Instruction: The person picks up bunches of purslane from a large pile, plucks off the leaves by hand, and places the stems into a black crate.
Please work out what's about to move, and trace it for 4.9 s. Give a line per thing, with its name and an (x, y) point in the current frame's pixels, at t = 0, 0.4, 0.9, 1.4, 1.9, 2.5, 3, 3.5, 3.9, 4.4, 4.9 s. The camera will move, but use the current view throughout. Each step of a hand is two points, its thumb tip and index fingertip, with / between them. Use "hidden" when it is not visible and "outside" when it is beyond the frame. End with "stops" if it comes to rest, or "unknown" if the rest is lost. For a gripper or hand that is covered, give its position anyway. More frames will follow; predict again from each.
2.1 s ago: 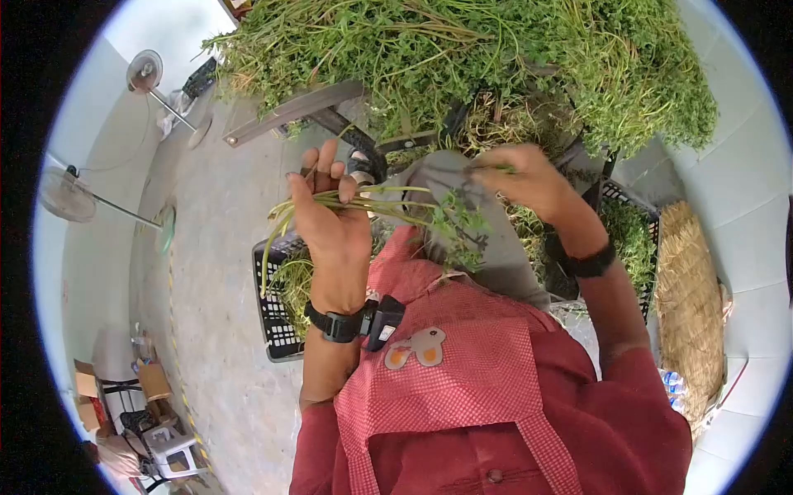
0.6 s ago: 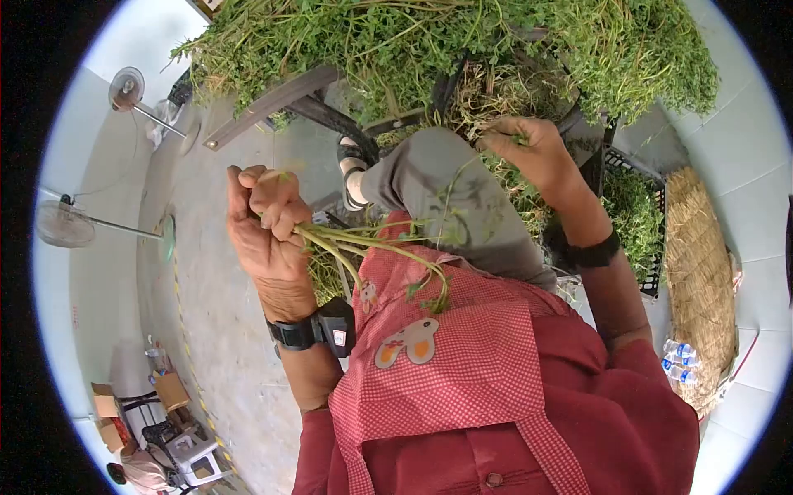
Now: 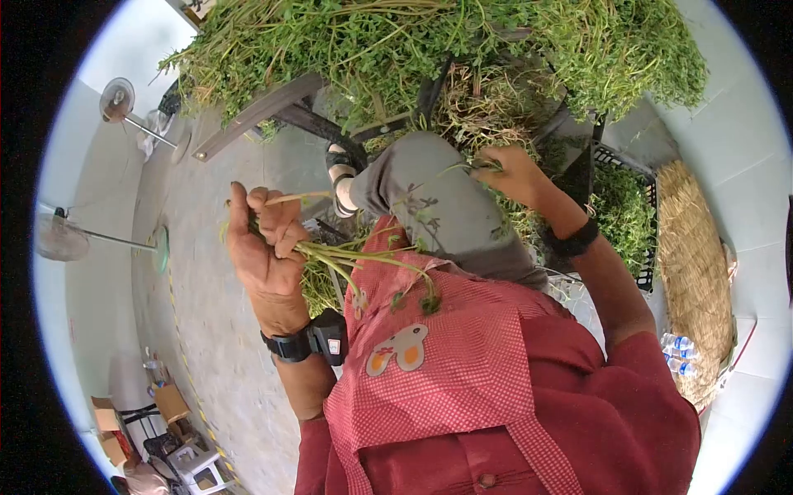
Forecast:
bunch of purslane stems: (310, 249) (335, 211) (404, 216) (397, 218) (400, 203) (302, 229) (305, 239) (311, 238) (352, 245) (322, 237) (325, 238)
left hand: (232, 187)/(252, 207) (328, 161)/(373, 195) (429, 185)/(432, 213) (410, 183)/(410, 216) (418, 170)/(436, 193) (213, 186)/(223, 191) (212, 196)/(218, 210) (219, 193)/(230, 207) (269, 184)/(297, 200) (227, 195)/(244, 206) (229, 192)/(248, 203)
right hand: (477, 175)/(478, 153) (506, 156)/(497, 161) (548, 161)/(543, 155) (641, 176)/(644, 168) (471, 215)/(451, 200) (500, 169)/(482, 136) (416, 265)/(395, 243) (415, 250)/(401, 250) (416, 199)/(423, 197) (439, 219)/(432, 224) (432, 210)/(427, 192)

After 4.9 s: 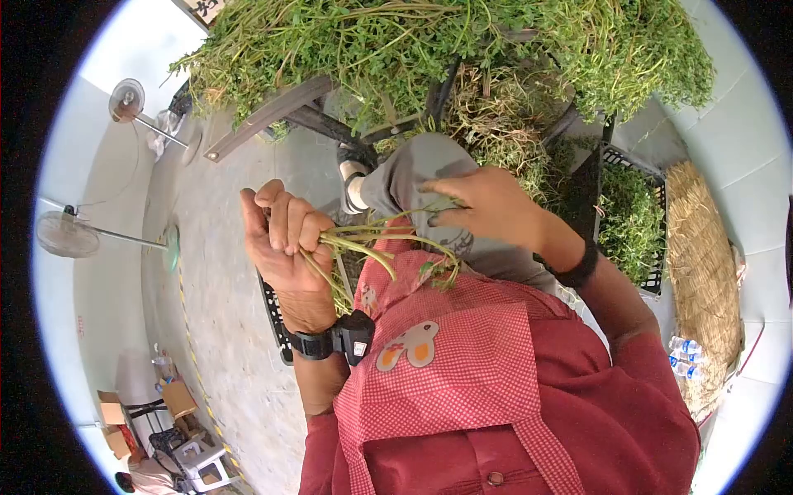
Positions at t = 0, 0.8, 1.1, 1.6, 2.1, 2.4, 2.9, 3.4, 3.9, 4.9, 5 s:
bunch of purslane stems: (335, 236) (302, 219) (298, 222) (302, 236) (310, 228) (342, 230) (233, 283) (282, 277) hidden hidden hidden
bunch of purslane stems: hidden hidden hidden hidden hidden hidden hidden hidden (413, 0) (341, 15) (341, 15)
left hand: (242, 191)/(260, 202) (219, 201)/(228, 205) (218, 205)/(226, 208) (222, 208)/(248, 210) (342, 203)/(375, 217) (375, 218)/(389, 226) (252, 274)/(259, 277) (285, 284)/(267, 278) (379, 266)/(377, 248) (355, 59)/(351, 27) (354, 65)/(354, 24)
right hand: (440, 211)/(435, 193) (475, 169)/(472, 184) (435, 227)/(435, 235) (440, 223)/(441, 222) (618, 159)/(611, 155) (629, 208)/(635, 196) (563, 198)/(559, 198) (563, 199)/(559, 199) (465, 13)/outside (401, 45)/(391, 21) (404, 46)/(397, 29)

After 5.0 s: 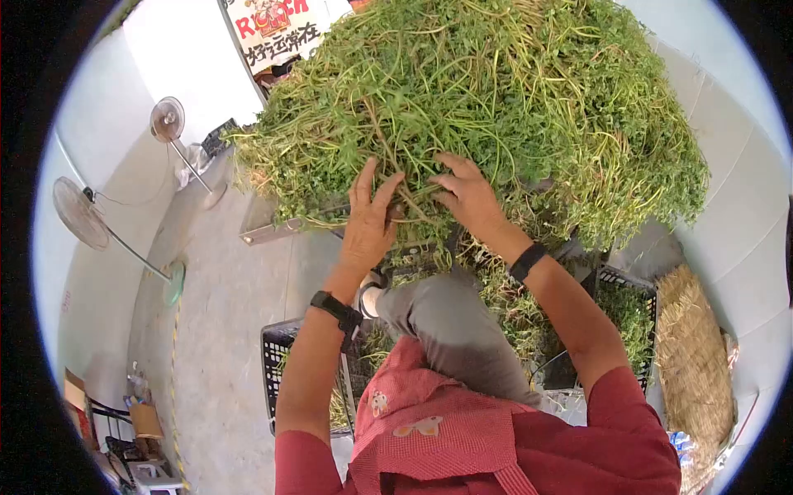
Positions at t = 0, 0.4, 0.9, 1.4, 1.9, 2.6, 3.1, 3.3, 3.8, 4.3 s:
bunch of purslane stems: (396, 176) (389, 177) (353, 183) (240, 271) (365, 345) (414, 348) (411, 354) (413, 346) (433, 364) (427, 334)
left hand: (395, 208)/(402, 174) (388, 213)/(402, 187) (360, 190)/(361, 180) (182, 250)/(199, 244) (299, 290)/(313, 325) (367, 304)/(389, 293) (379, 308)/(394, 296) (391, 311)/(411, 300) (404, 314)/(431, 302) (365, 304)/(382, 289)
right hand: (439, 197)/(435, 180) (439, 197)/(432, 166) (433, 190)/(431, 155) (417, 195)/(409, 164) (473, 182)/(471, 152) (475, 270)/(471, 261) (442, 368)/(447, 352) (429, 353)/(443, 337) (461, 369)/(461, 370) (488, 360)/(474, 361)

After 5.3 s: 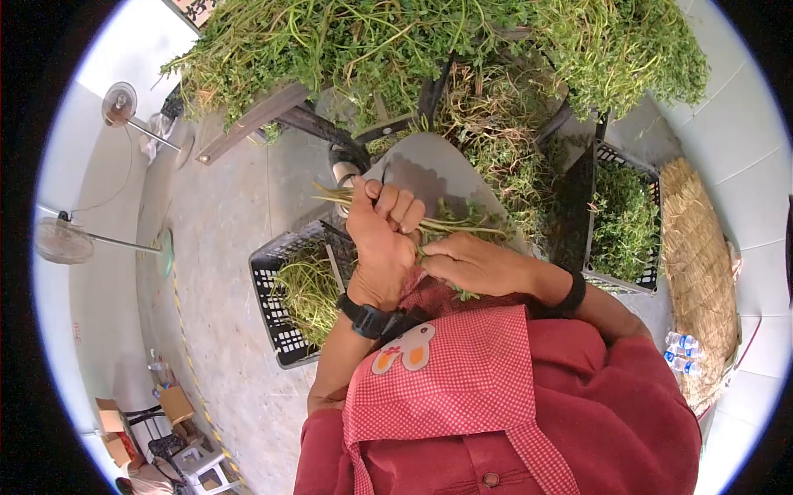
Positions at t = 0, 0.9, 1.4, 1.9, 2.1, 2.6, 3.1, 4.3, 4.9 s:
bunch of purslane stems: (428, 225) (412, 239) (412, 244) (416, 238) (417, 237) (415, 252) (420, 254) (415, 195) (407, 192)
left hand: (354, 176)/(373, 194) (339, 163)/(344, 190) (337, 161)/(354, 203) (345, 158)/(363, 201) (348, 158)/(369, 199) (324, 166)/(343, 210) (330, 162)/(345, 211) (340, 167)/(372, 182) (341, 176)/(361, 181)
right hand: (431, 268)/(445, 269) (445, 222)/(439, 215) (443, 234)/(443, 226) (446, 223)/(454, 233) (441, 230)/(440, 226) (497, 142)/(502, 137) (467, 251)/(446, 237) (482, 192)/(486, 189) (537, 142)/(529, 148)

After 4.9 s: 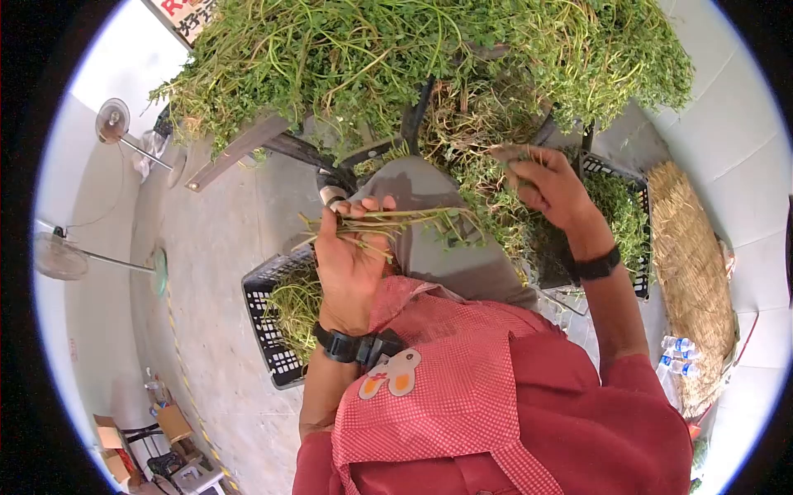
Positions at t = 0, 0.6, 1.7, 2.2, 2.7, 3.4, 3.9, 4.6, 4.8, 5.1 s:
bunch of purslane stems: (387, 222) (388, 224) (368, 227) (393, 270) (352, 248) (342, 253) (387, 259) (399, 260) (374, 264) (363, 265)
left hand: (323, 208)/(341, 213) (333, 211)/(350, 222) (320, 209)/(337, 218) (336, 205)/(354, 236) (282, 209)/(294, 230) (279, 206)/(292, 237) (338, 199)/(358, 235) (352, 192)/(371, 233) (333, 201)/(344, 234) (318, 204)/(332, 233)
right hand: (514, 166)/(506, 173) (437, 236)/(448, 227) (417, 231)/(435, 213) (427, 296)/(439, 278) (492, 229)/(491, 240) (433, 273)/(441, 262) (455, 209)/(461, 201) (588, 202)/(591, 203) (639, 248)/(639, 254) (656, 258)/(655, 258)

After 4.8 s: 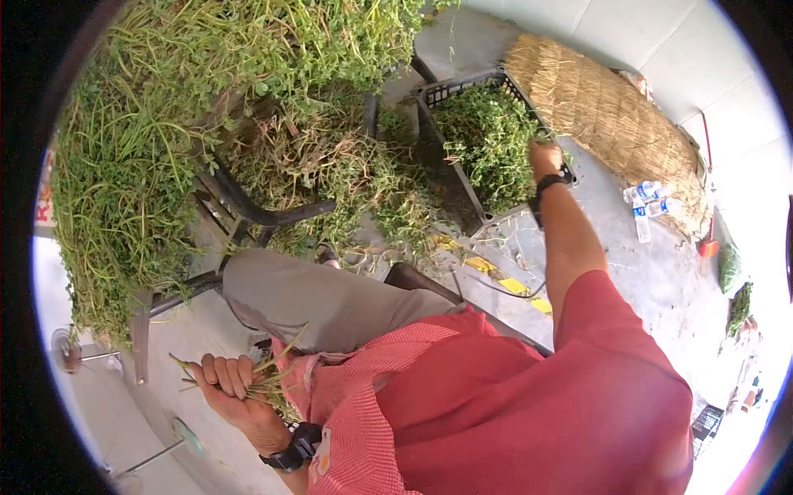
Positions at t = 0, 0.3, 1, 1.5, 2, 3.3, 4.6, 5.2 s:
bunch of purslane stems: (250, 384) (251, 382) (214, 436) (229, 460) hidden hidden hidden hidden
single purslane sprig: hidden hidden hidden hidden hidden (171, 99) (222, 357) (230, 396)
left hand: (190, 363)/(212, 383) (190, 366)/(210, 382) (199, 435)/(202, 427) (209, 465)/(204, 446) (253, 438)/(244, 435) (240, 386)/(247, 378) (217, 370)/(233, 361) (186, 370)/(188, 372)
right hand: (529, 143)/(535, 148) (554, 141)/(555, 140) (420, 214)/(420, 218) (446, 237)/(449, 238) (356, 187)/(356, 188) (171, 111)/(171, 114) (204, 344)/(207, 339) (197, 235)/(176, 208)

